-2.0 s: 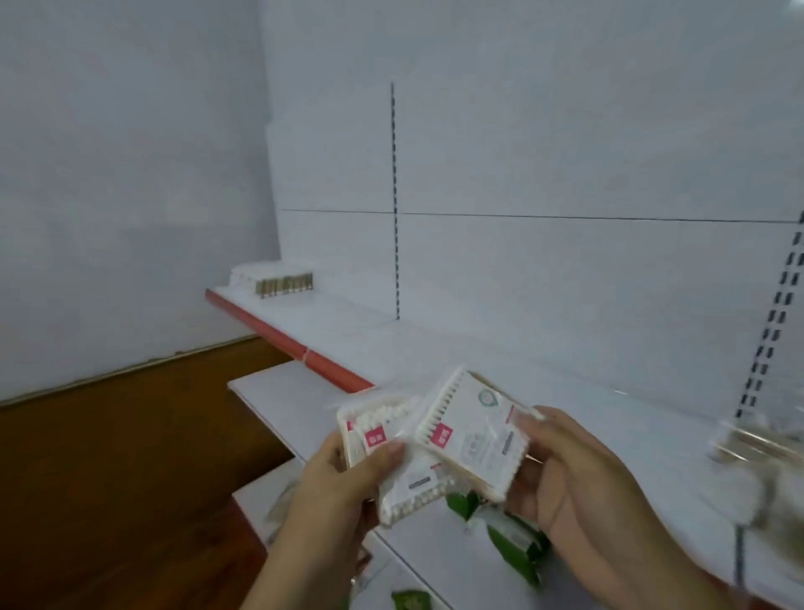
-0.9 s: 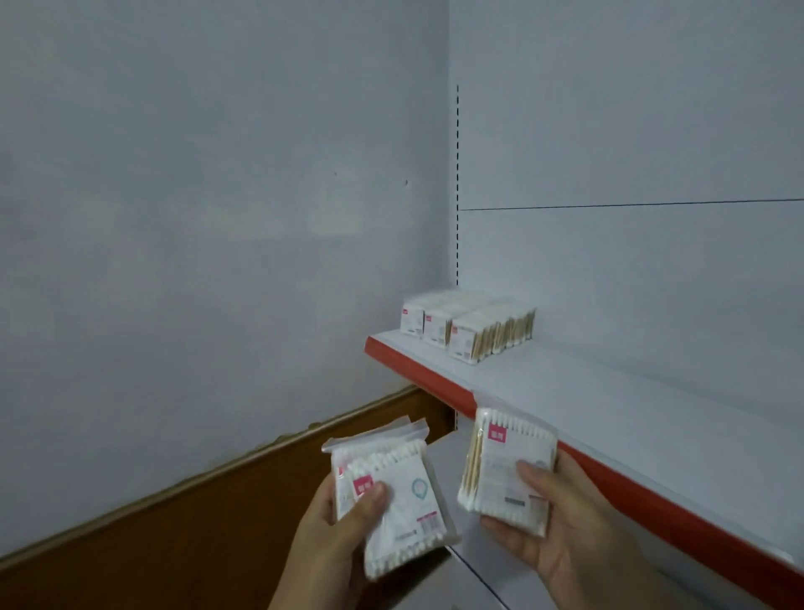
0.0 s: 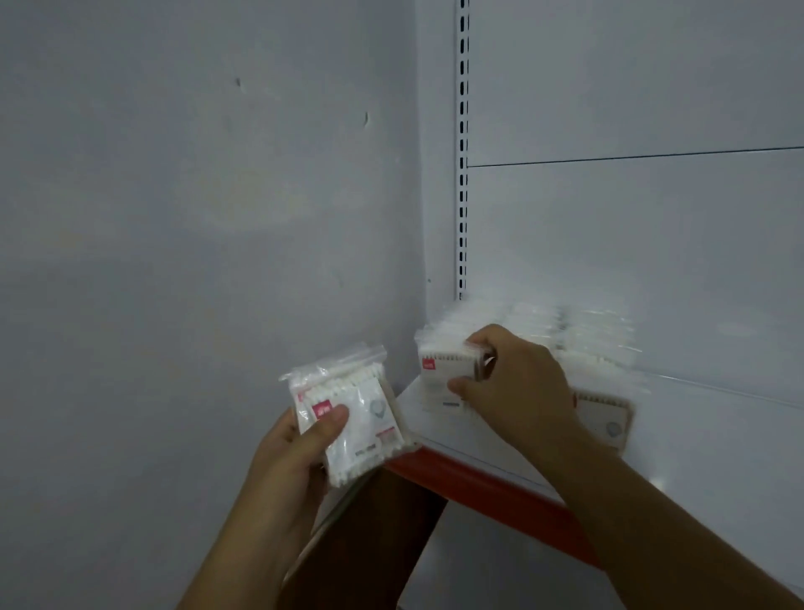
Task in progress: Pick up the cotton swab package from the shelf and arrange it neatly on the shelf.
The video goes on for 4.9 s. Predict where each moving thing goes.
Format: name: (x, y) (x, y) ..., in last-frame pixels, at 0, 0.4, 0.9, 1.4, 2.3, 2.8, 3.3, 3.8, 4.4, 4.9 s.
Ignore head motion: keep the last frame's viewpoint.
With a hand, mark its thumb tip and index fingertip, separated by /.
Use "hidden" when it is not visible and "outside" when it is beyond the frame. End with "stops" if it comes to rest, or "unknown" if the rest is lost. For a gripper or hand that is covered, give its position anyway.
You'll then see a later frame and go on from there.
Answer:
cotton swab pack with pink logo: (450, 376) (443, 372) hidden hidden (430, 371) (430, 371) (430, 371) (430, 371) (430, 371) hidden
cotton swab pack with pink logo: (356, 424) (389, 370) (453, 348) (502, 413) (481, 398) (515, 411) (517, 405) (499, 388) stops
cotton swab pack with pink logo: (337, 402) (370, 348) (415, 333) (416, 362) (493, 335) (597, 431) (588, 422) (574, 413) stops
left hand: (344, 418)/(354, 389) (394, 358)/(400, 350) (436, 331)/(452, 332) (420, 371)/(438, 360) (508, 362)/(522, 326) (517, 412)/(547, 325) (520, 415)/(549, 336) (437, 276)/(425, 254) (470, 314)/(462, 330) (700, 282)/(692, 240)
right hand: (448, 374)/(465, 337) (442, 390)/(465, 367) (461, 341)/(479, 311) (491, 428)/(513, 376) (491, 340)/(523, 298) (573, 439)/(614, 387) (558, 434)/(585, 375) (604, 344)/(634, 305) (598, 324)/(600, 350) outside

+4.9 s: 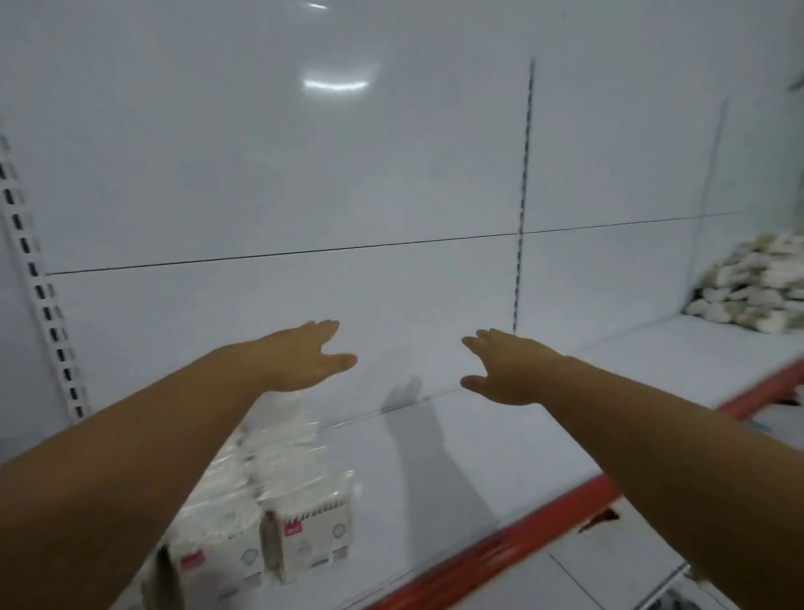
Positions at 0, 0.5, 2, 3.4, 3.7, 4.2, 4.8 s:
cotton swab pack with pink logo: hidden hidden hidden hidden outside outside (799, 260)
left hand: (354, 352)/(335, 317) (796, 319)/(744, 285) outside/(799, 236) outside/(802, 230) outside outside outside
right hand: (459, 373)/(463, 332) outside outside outside outside outside outside/(793, 251)

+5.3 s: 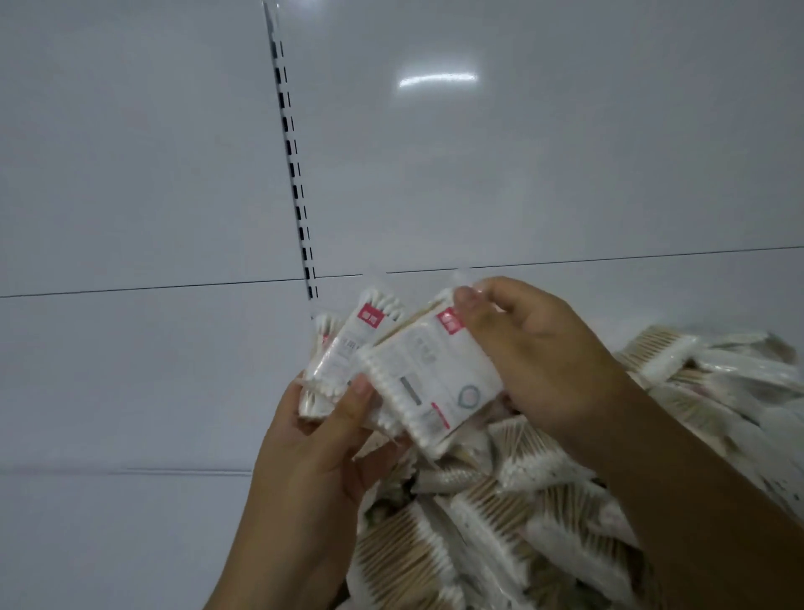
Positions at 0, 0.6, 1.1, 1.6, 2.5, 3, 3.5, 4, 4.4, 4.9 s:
cotton swab pack with pink logo: (329, 367) hidden hidden hidden outside outside outside outside outside outside
cotton swab pack with pink logo: (364, 352) hidden hidden hidden outside outside outside outside outside outside
cotton swab pack with pink logo: (436, 374) outside hidden outside outside outside outside outside outside outside
right hand: (461, 276)/(447, 322) outside unknown

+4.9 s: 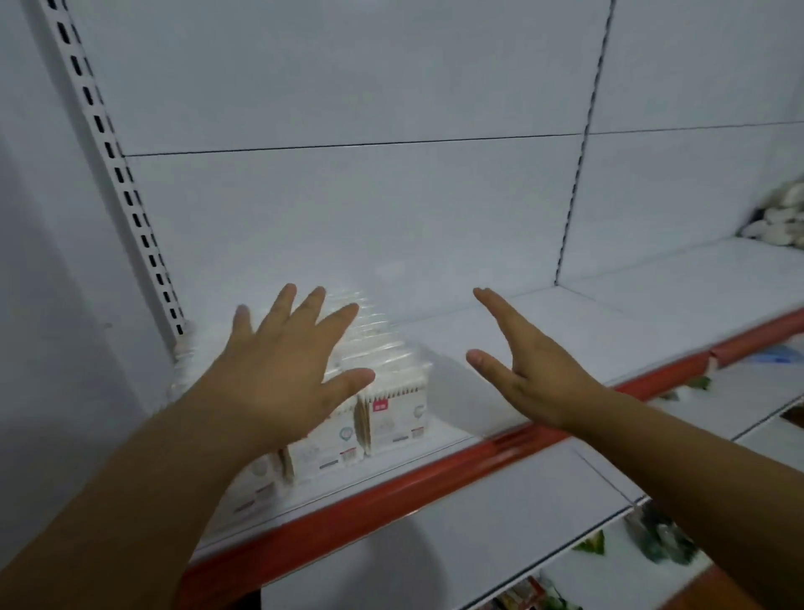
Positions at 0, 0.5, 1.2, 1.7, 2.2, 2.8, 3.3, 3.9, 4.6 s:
cotton swab pack with pink logo: hidden hidden hidden hidden outside outside outside outside (662, 465)
left hand: (378, 363)/(362, 288) outside/(802, 226) outside outside outside outside outside outside outside
right hand: (467, 350)/(473, 279) outside outside outside outside outside outside outside (688, 477)/(673, 431)

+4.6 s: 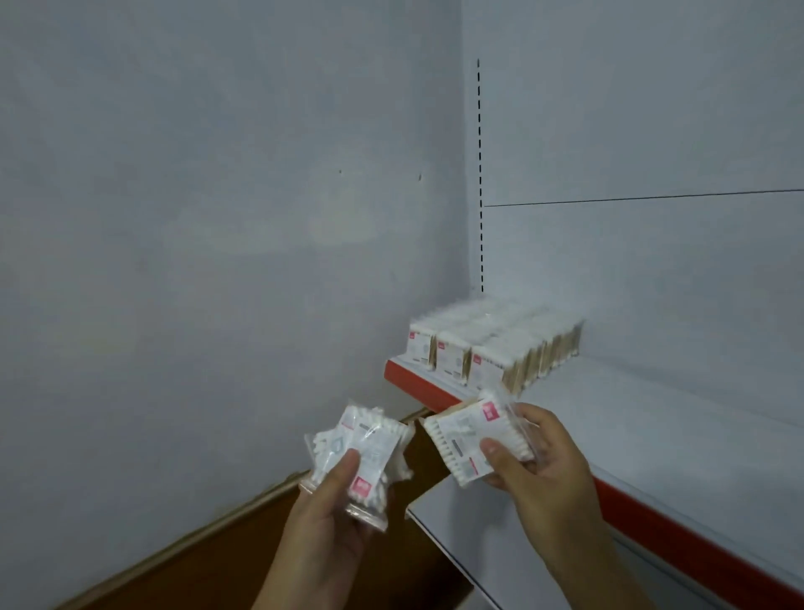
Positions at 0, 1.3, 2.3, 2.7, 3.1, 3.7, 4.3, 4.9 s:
cotton swab pack with pink logo: (480, 438) (427, 352) (392, 334) (392, 334) (392, 334) (392, 334) (392, 334) hidden
cotton swab pack with pink logo: (359, 460) (369, 325) (411, 302) (481, 333) (467, 360) (481, 379) (471, 375) hidden
cotton swab pack with pink logo: (334, 455) (358, 319) (386, 309) (418, 308) (437, 353) (437, 356) (439, 358) hidden
left hand: (370, 464)/(378, 437) (367, 323)/(384, 320) (383, 314)/(405, 303) (424, 314)/(426, 298) (445, 350)/(464, 335) (445, 351)/(476, 336) (500, 318)/(528, 296) unknown
right hand: (480, 451)/(491, 419) (412, 367)/(416, 331) (415, 303)/(434, 298) (483, 346)/(485, 329) (475, 373)/(479, 333) (467, 374)/(507, 357) (535, 322)/(571, 289) unknown

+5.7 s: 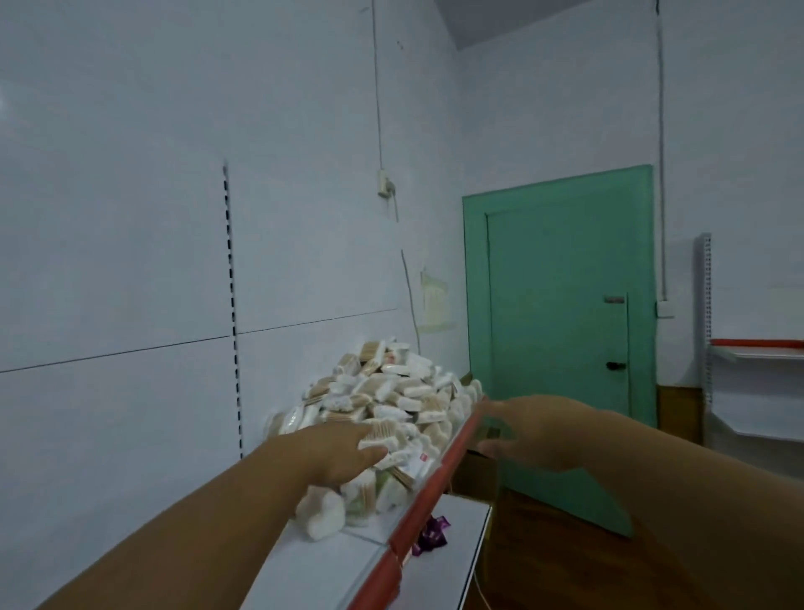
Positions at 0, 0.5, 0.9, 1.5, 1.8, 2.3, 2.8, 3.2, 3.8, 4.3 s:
cotton swab pack with pink logo: hidden hidden (333, 384) (333, 352) (310, 361) (304, 359) (286, 367) (274, 370) (277, 390) outside
cotton swab pack with pink logo: hidden hidden hidden hidden hidden (336, 351) (303, 385) (292, 380) (292, 387) outside
cotton swab pack with pink logo: hidden hidden hidden hidden hidden hidden hidden hidden (320, 353) outside
left hand: (388, 444)/(374, 419) (355, 391)/(340, 388) (324, 374)/(321, 372) (336, 346)/(321, 346) (318, 359)/(315, 360) (302, 343)/(304, 361) (301, 381)/(290, 373) (290, 378)/(280, 374) (292, 386)/(276, 384) outside
right hand: (475, 442)/(467, 409) (425, 387)/(412, 369) (347, 379)/(337, 370) (340, 352)/(341, 342) (325, 356)/(315, 356) (333, 332)/(336, 344) (316, 374)/(337, 386) (319, 392)/(333, 388) (317, 327)/(314, 340) outside/(241, 602)

